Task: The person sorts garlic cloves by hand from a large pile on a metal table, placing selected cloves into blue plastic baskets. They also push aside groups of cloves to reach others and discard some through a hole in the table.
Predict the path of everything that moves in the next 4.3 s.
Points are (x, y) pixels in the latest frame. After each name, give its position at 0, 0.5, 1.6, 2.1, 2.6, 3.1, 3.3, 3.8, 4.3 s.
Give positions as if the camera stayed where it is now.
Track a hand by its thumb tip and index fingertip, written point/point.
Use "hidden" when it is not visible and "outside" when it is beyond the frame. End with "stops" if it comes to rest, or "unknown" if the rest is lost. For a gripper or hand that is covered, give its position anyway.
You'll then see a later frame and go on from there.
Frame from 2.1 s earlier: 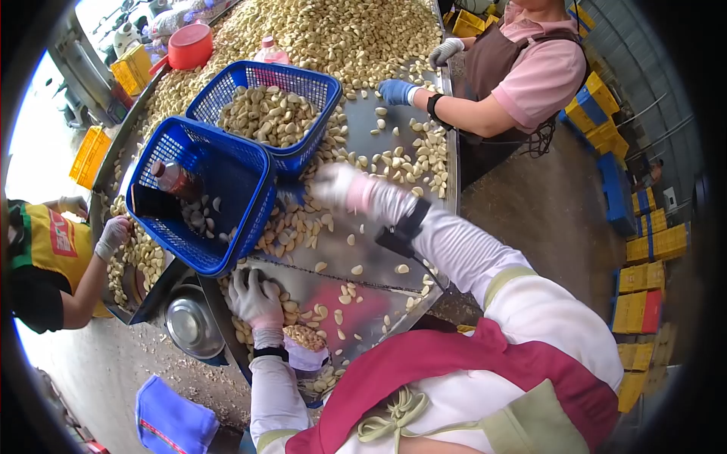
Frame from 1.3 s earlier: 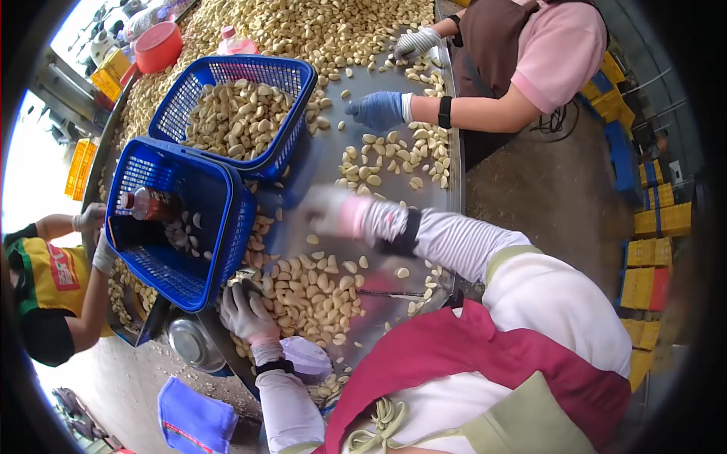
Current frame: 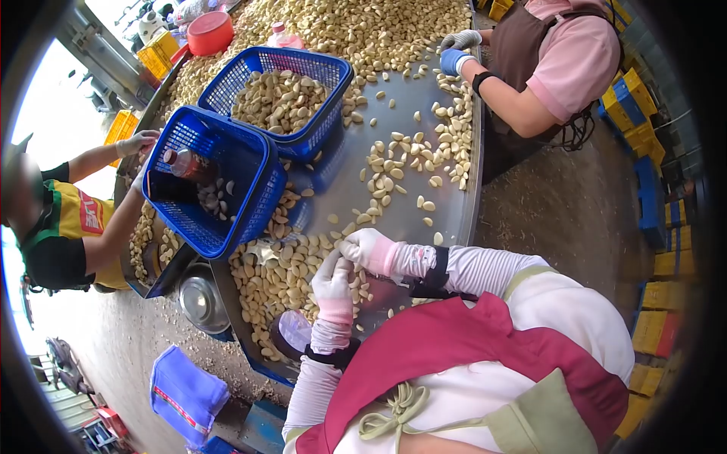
left hand: (345, 257)/(347, 246) (304, 274)/(292, 267) (296, 262)/(295, 256) (347, 268)/(340, 257) (333, 256)/(343, 257) (360, 292)/(353, 265) (294, 283)/(278, 264) (279, 281)/(262, 265) (278, 278)/(262, 264)
right hand: (337, 244)/(346, 259) (361, 265)/(364, 264) (369, 262)/(375, 254) (342, 262)/(350, 261) (328, 249)/(337, 259) (375, 264)/(362, 241) (365, 192)/(360, 181) (346, 161)/(342, 161) (369, 228)/(361, 224)

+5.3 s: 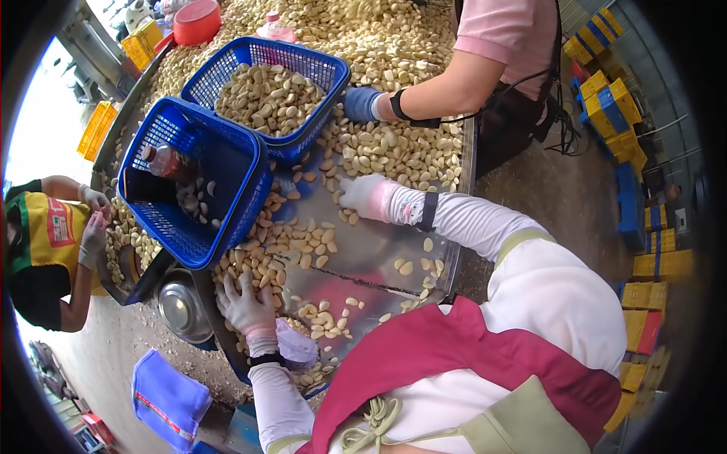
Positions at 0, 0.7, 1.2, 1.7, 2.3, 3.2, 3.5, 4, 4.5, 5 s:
right hand: (358, 207)/(349, 203) (347, 201)/(343, 153) (380, 212)/(375, 168) (385, 261)/(371, 259) (406, 250)/(402, 244) (386, 259)/(383, 255) (334, 139)/(336, 129) (325, 240)/(316, 197) (320, 270)/(313, 266) (312, 272)/(303, 264)

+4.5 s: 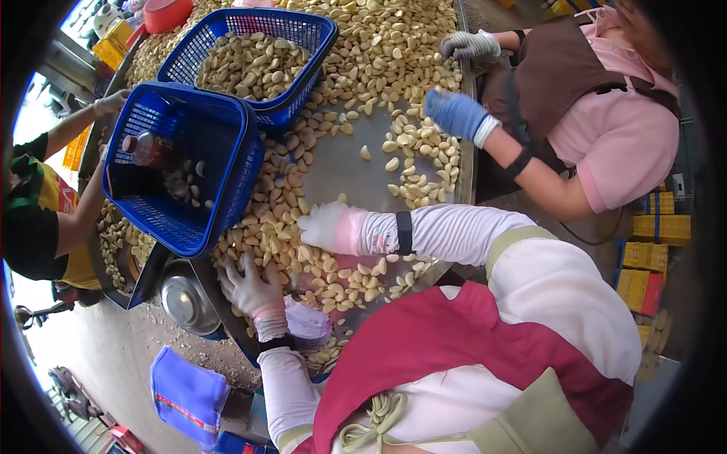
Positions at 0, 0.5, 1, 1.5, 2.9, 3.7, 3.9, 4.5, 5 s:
handful of garlic cloves: (302, 227) (301, 228) (204, 61) hidden hidden hidden hidden hidden hidden
left hand: (267, 265)/(248, 252) (269, 264)/(248, 253) (269, 265)/(248, 253) (272, 262)/(250, 249) (258, 252)/(236, 233) (293, 311)/(289, 304) (306, 292)/(306, 284) (272, 273)/(251, 260) (272, 267)/(242, 250)
right hand: (325, 239)/(317, 237) (316, 243)/(306, 236) (221, 117)/(231, 106) (324, 224)/(319, 222) (293, 234)/(268, 188) (412, 262)/(364, 225) (379, 284)/(361, 266) (331, 201)/(324, 193) (343, 62)/(364, 43)

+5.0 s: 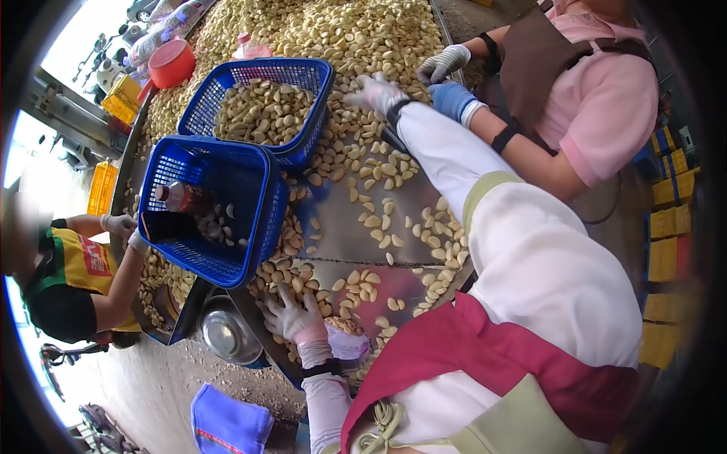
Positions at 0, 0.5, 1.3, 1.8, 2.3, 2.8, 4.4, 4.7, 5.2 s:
garlic clove: hidden hidden (274, 302) (241, 320) (251, 314) hidden hidden hidden hidden
left hand: (307, 293)/(277, 280) (307, 293)/(278, 281) (288, 307)/(278, 298) (245, 326)/(242, 319) (249, 319)/(244, 315) (216, 368)/(212, 372) (346, 260)/(331, 250) (334, 287)/(329, 278) (362, 307)/(364, 305)
right hand: (344, 98)/(359, 77) (353, 220)/(346, 197) (275, 304)/(276, 300) (257, 322)/(253, 316) (266, 319)/(264, 314) (330, 211)/(316, 202) (349, 255)/(345, 261) (376, 274)/(371, 273) (383, 289)/(382, 284)

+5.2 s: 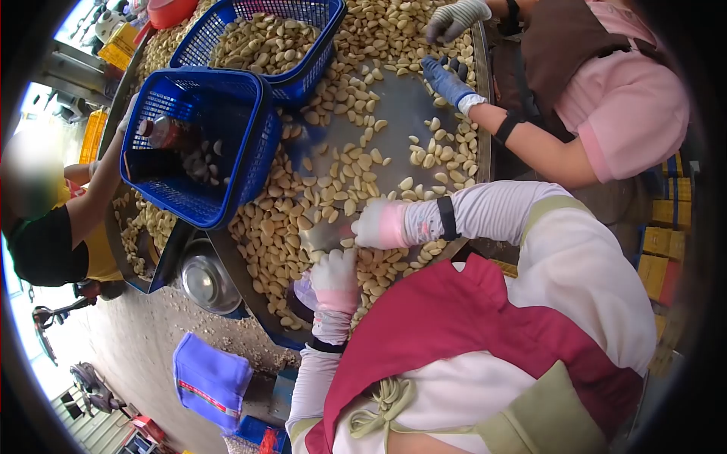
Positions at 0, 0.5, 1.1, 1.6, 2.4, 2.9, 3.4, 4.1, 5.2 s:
left hand: (349, 260)/(352, 258) (358, 253)/(355, 251) (288, 211)/(281, 204) (286, 220)/(277, 213) (312, 218)/(302, 214) (267, 233)/(248, 227) stops
right hand: (374, 243)/(373, 237) (360, 231)/(356, 225) (317, 208)/(314, 206) (319, 192)/(321, 203) (318, 209)/(323, 218) (343, 170)/(337, 169) (312, 3)/(309, 3) (329, 205)/(320, 203) (338, 151)/(329, 143)

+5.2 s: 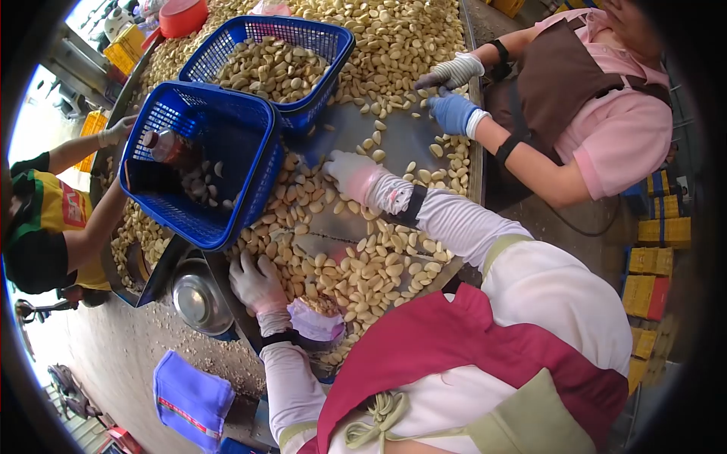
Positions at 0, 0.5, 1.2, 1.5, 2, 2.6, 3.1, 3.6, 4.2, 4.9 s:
handful of garlic cloves: (327, 170) (337, 179) (330, 178) (333, 182) (340, 194) (315, 200) (262, 49) hidden hidden hidden
left hand: (261, 257)/(244, 251) (260, 257)/(245, 250) (260, 257)/(245, 251) (260, 258)/(245, 252) (260, 257)/(245, 251) (260, 257)/(245, 251) (259, 257)/(243, 251) (260, 257)/(244, 251) (379, 296)/(392, 279) (287, 261)/(265, 240)
right hand: (337, 182)/(328, 174) (361, 198)/(347, 188) (344, 186)/(328, 177) (338, 196)/(329, 187) (340, 184)/(318, 181) (323, 205)/(319, 203) (264, 83)/(262, 59) (363, 228)/(348, 214) (427, 233)/(420, 225) (420, 242)/(413, 236)

